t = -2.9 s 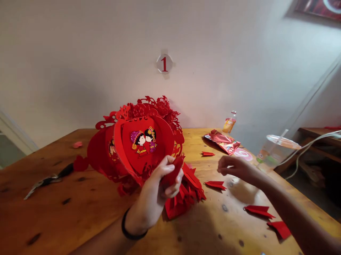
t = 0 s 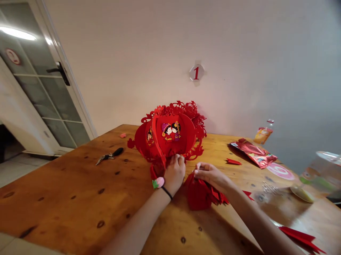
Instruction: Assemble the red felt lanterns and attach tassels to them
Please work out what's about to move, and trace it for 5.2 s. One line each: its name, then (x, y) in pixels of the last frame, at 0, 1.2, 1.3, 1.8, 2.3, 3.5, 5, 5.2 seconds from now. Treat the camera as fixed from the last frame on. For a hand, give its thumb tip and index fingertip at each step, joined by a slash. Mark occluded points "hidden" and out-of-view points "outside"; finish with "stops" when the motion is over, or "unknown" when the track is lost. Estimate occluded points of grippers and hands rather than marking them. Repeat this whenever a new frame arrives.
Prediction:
red felt lantern with gold characters and couple picture: (164, 138) (157, 135) (157, 135) (155, 135) (156, 135) stops
red felt tassel: hidden (184, 176) (184, 177) (174, 179) (175, 179) (177, 180) stops
left hand: (182, 163)/(184, 161) (174, 165)/(176, 156) (172, 164)/(175, 157) (174, 165)/(172, 157) (172, 163)/(174, 159) (173, 163)/(174, 161) stops
right hand: (196, 172)/(198, 170) (181, 155)/(189, 154) (181, 154)/(188, 154) (177, 158)/(183, 159) (178, 160)/(183, 158) (177, 164)/(178, 159) stops

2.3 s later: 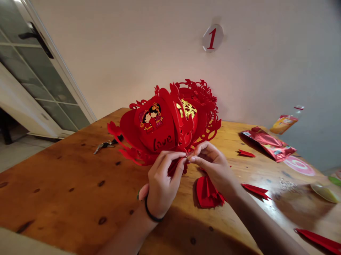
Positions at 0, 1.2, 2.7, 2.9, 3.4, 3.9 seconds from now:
right hand: (190, 159)/(197, 155) (189, 162)/(189, 157) (189, 163)/(190, 159) (190, 163)/(190, 159) (190, 158)/(188, 156) (191, 156)/(189, 155)

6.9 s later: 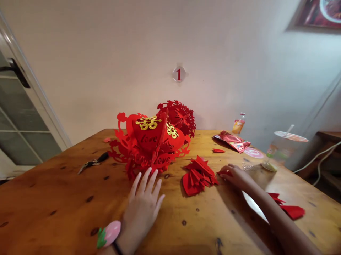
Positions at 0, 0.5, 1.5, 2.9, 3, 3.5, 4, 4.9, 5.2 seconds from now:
red felt tassel: (223, 175) (219, 163) (189, 178) (177, 175) (177, 175) (175, 177) (172, 176) stops
left hand: (166, 194)/(164, 181) (190, 178)/(189, 173) (193, 183)/(190, 176) (182, 176)/(177, 171) (182, 176)/(177, 172) (182, 177)/(180, 176) (181, 175)/(179, 172) stops
right hand: (222, 174)/(221, 173) (216, 158)/(215, 161) (245, 161)/(245, 162) (226, 153)/(226, 151) (217, 154)/(217, 152) (182, 171)/(183, 167) (182, 176)/(185, 166) (181, 175)/(184, 170) (182, 173)/(184, 170)

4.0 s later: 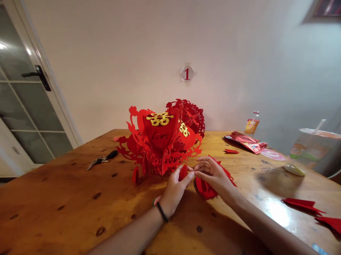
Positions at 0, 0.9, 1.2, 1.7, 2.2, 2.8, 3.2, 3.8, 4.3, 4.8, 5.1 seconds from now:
red felt tassel: (183, 173) (182, 174) (183, 173) (185, 173) (185, 172) (196, 180) (197, 180) (197, 181) (197, 182) (203, 181) (184, 173)
left hand: (194, 172)/(190, 169) (192, 172)/(190, 171) (193, 170)/(190, 169) (197, 174)/(195, 175) (194, 171)/(193, 173) (196, 176)/(199, 179) (196, 175)/(199, 179) (198, 177)/(201, 182) (198, 178)/(203, 182) (196, 181)/(199, 176) (171, 159)/(169, 148)
right hand: (196, 172)/(197, 163) (194, 171)/(197, 166) (195, 170)/(197, 167) (196, 172)/(197, 175) (197, 170)/(198, 175) (197, 169)/(202, 175) (199, 170)/(204, 174) (201, 176)/(206, 179) (203, 175)/(208, 178) (203, 166)/(206, 169) (186, 156)/(189, 159)

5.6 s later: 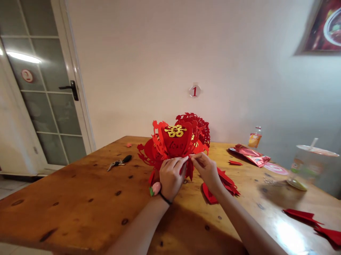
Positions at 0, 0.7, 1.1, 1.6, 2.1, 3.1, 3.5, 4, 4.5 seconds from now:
red felt tassel: (190, 169) (192, 170) (192, 168) (192, 170) (194, 171) (197, 170) (195, 170) (191, 172) (191, 175)
left hand: (186, 164)/(189, 158) (188, 165)/(193, 157) (188, 166)/(193, 159) (188, 167)/(195, 160) (186, 167)/(195, 160) (191, 170)/(199, 162) (191, 170)/(197, 161) (188, 165)/(189, 164) (189, 166)/(190, 166)
right hand: (192, 159)/(193, 161) (196, 161)/(192, 160) (196, 161)/(193, 160) (197, 160)/(194, 161) (198, 160)/(196, 161) (202, 162)/(196, 161) (199, 158)/(197, 160) (194, 162)/(194, 163) (194, 163)/(193, 164)

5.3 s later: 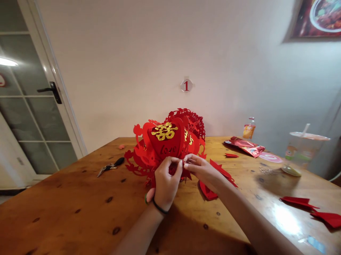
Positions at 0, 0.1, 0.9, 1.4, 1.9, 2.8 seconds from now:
red felt lantern with gold characters and couple picture: (165, 147) (164, 146) (165, 147) (149, 141) (154, 144) (154, 144)
red felt tassel: (231, 156) (231, 156) (231, 156) (231, 156) (227, 155) (219, 154)
left hand: (181, 163)/(181, 164) (179, 161)/(180, 163) (138, 150)/(129, 140) (123, 168)/(120, 159) (107, 178)/(96, 170) (179, 169)/(183, 169)
right hand: (184, 166)/(185, 162) (182, 170)/(184, 162) (203, 148)/(203, 149) (182, 147)/(185, 136) (218, 141)/(215, 140) (219, 153)/(221, 150)

